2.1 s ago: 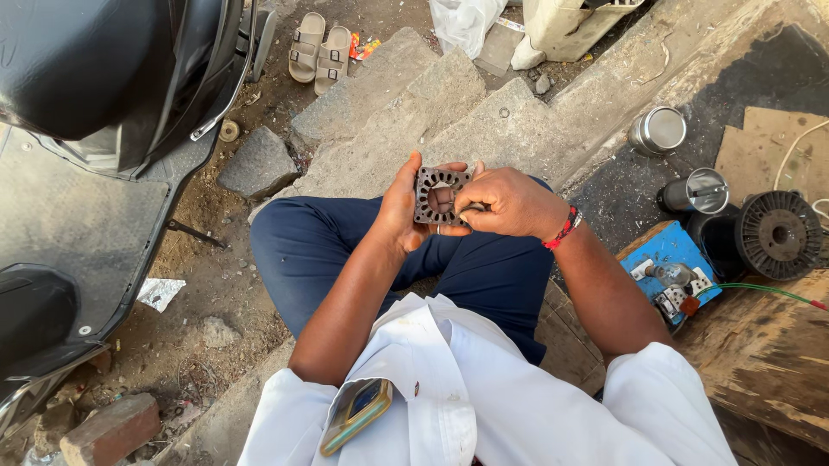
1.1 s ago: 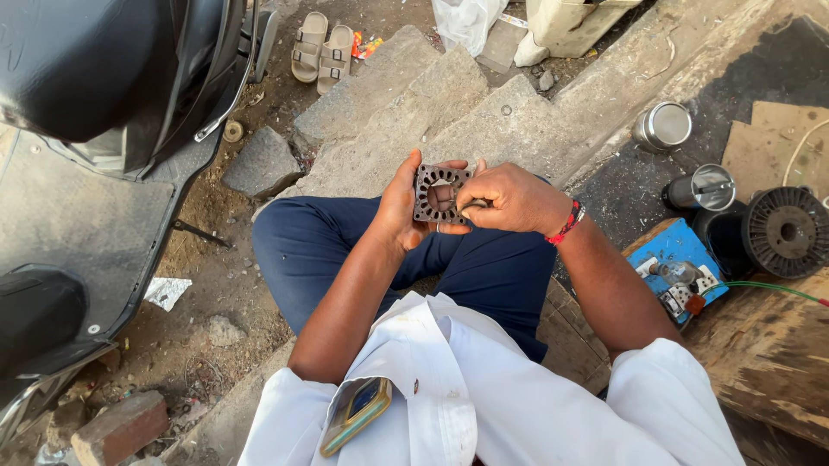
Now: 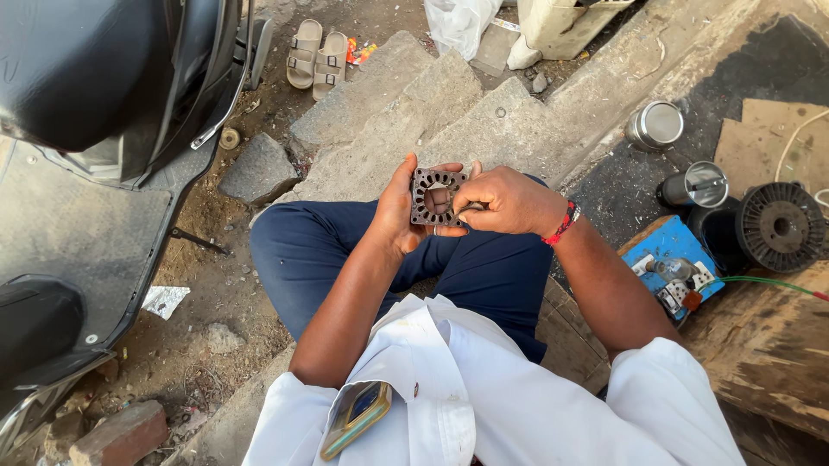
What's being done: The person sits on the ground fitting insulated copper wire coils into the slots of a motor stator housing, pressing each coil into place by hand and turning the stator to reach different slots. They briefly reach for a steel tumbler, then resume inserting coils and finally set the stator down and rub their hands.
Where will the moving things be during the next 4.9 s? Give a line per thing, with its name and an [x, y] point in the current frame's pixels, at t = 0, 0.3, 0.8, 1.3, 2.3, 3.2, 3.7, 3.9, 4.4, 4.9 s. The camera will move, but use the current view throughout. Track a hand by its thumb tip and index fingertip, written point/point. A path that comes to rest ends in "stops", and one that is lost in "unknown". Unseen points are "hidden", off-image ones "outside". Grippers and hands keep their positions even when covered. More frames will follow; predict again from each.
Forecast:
square slotted metal stator core: [438, 198] [437, 195] [433, 193] [434, 191] [424, 190] [421, 187] [414, 181] [418, 181] [431, 192] [437, 193]
left hand: [409, 154]/[461, 167] [407, 152]/[458, 164] [402, 151]/[455, 160] [401, 151]/[454, 159] [382, 159]/[432, 151] [378, 157]/[430, 147] [369, 152]/[420, 139] [373, 151]/[425, 141] [391, 153]/[445, 153] [399, 154]/[453, 156]
right hand: [465, 217]/[463, 213] [461, 209]/[456, 204] [460, 213]/[458, 209] [460, 203]/[459, 199] [453, 201]/[455, 193] [450, 201]/[453, 198] [451, 203]/[454, 197] [455, 203]/[457, 199] [451, 204]/[451, 200] [454, 218]/[454, 213]

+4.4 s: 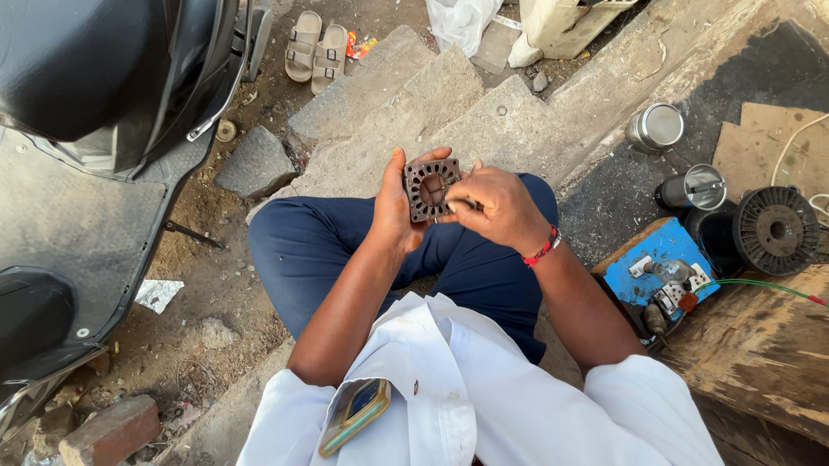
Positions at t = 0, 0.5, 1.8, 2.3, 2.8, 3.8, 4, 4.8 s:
left hand: [394, 150]/[447, 151] [401, 151]/[456, 154] [406, 149]/[460, 154] [405, 151]/[460, 155] [393, 150]/[447, 145] [391, 166]/[447, 159] stops
right hand: [454, 203]/[454, 199] [456, 217]/[457, 212] [462, 217]/[462, 212] [461, 209]/[461, 203] [463, 213]/[464, 207] [468, 210]/[468, 203] [470, 204]/[472, 196] [471, 197]/[472, 191]

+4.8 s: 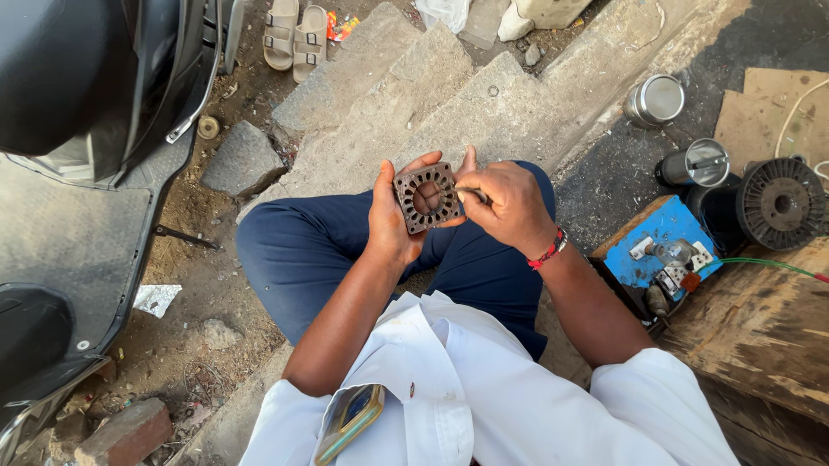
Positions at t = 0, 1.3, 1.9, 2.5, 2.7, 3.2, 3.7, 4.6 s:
small flat brown sandpaper-like piece: [473, 193] [468, 194] [467, 199] [469, 200] [470, 200] [490, 189] [491, 196] [496, 203]
right hand: [463, 193]/[464, 187] [460, 193]/[460, 184] [458, 198]/[460, 192] [457, 198]/[459, 191] [459, 196]/[461, 191] [496, 187]/[491, 173] [497, 202]/[492, 180] [494, 213]/[499, 205]

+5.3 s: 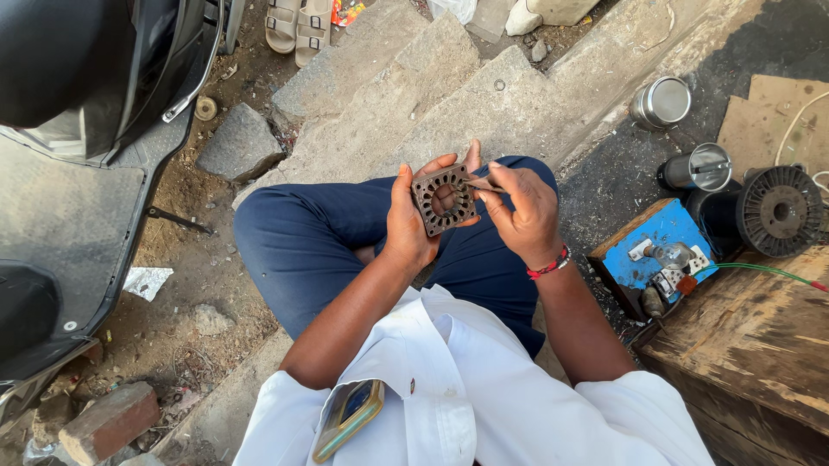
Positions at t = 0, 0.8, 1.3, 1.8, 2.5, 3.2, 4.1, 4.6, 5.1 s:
square slotted metal stator core: [444, 198] [442, 200] [442, 201] [444, 201] [444, 200] [481, 203] [466, 204] stops
small flat brown sandpaper-like piece: [484, 185] [461, 187] [463, 193] [472, 197] [482, 181] [518, 198] [506, 187] stops
left hand: [402, 167]/[453, 157] [402, 169]/[452, 160] [404, 170]/[451, 164] [409, 169]/[454, 164] [414, 167]/[452, 167] [462, 161]/[498, 173] [446, 164]/[485, 174] stops
right hand: [482, 191]/[491, 166] [460, 197]/[463, 186] [461, 201]/[467, 192] [466, 199]/[470, 189] [476, 185]/[473, 183] [514, 206]/[509, 198] [499, 193]/[502, 183] [493, 195]/[490, 177] [496, 199]/[491, 172]

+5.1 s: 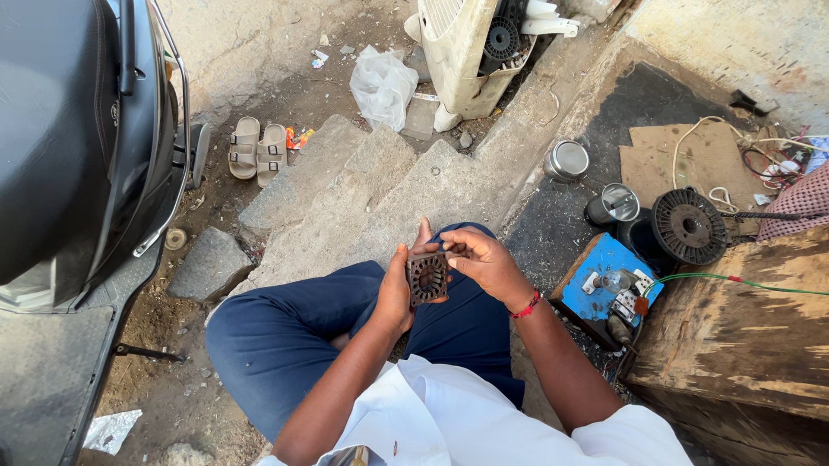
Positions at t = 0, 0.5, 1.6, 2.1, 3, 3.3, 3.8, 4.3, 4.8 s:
square slotted metal stator core: [427, 276] [434, 279] [430, 277] [436, 278] [431, 271] [429, 268] [420, 263] [417, 258] [411, 257]
small flat brown sandpaper-like piece: [457, 251] [469, 252] [456, 240] [466, 241] [452, 246] [444, 246] [435, 237] [441, 229] [430, 239]
left hand: [400, 245]/[438, 247] [404, 244]/[445, 246] [401, 245]/[441, 245] [405, 242]/[448, 244] [394, 243]/[438, 237] [390, 242]/[432, 236] [379, 240]/[422, 229] [375, 237]/[417, 225] [372, 240]/[412, 227]
right hand: [452, 261]/[442, 239] [465, 259]/[462, 250] [457, 248]/[452, 233] [471, 252]/[465, 223] [452, 250]/[452, 239] [443, 250]/[444, 240] [434, 241]/[434, 234] [438, 236]/[439, 226] [430, 241]/[430, 230]

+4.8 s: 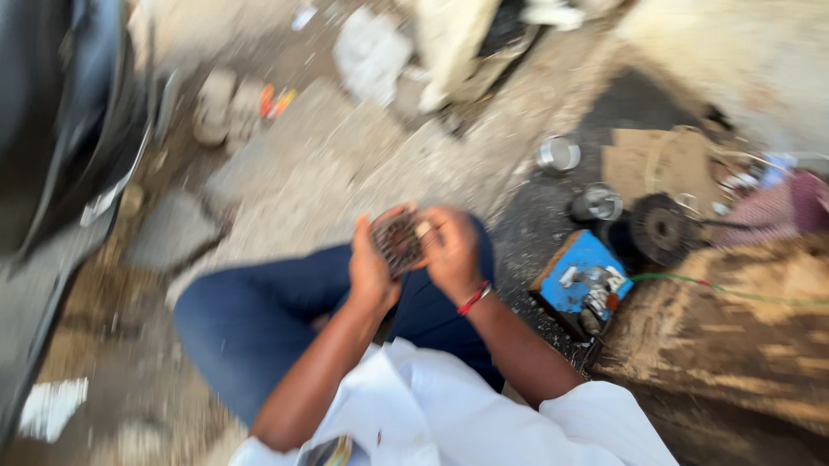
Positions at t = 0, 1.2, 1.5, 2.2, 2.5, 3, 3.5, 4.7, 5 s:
square slotted metal stator core: [399, 241] [391, 238] [390, 237] [373, 235] [374, 235] [373, 233] [368, 235] [369, 232] [376, 230]
small flat brown sandpaper-like piece: [424, 224] [413, 221] [412, 217] [401, 220] [405, 215] [398, 216] [394, 219] [425, 201] [417, 210]
left hand: [360, 221]/[402, 209] [354, 214]/[397, 203] [353, 216]/[393, 204] [334, 215]/[377, 203] [334, 216]/[375, 202] [331, 213]/[375, 199] [327, 214]/[372, 199] [326, 210]/[374, 197] [334, 204]/[385, 193]
right hand: [423, 226]/[424, 215] [410, 223]/[414, 211] [410, 221]/[412, 210] [398, 224]/[400, 211] [399, 222]/[401, 212] [396, 222]/[397, 210] [393, 224]/[394, 212] [426, 211]/[425, 194] [422, 217]/[420, 204]

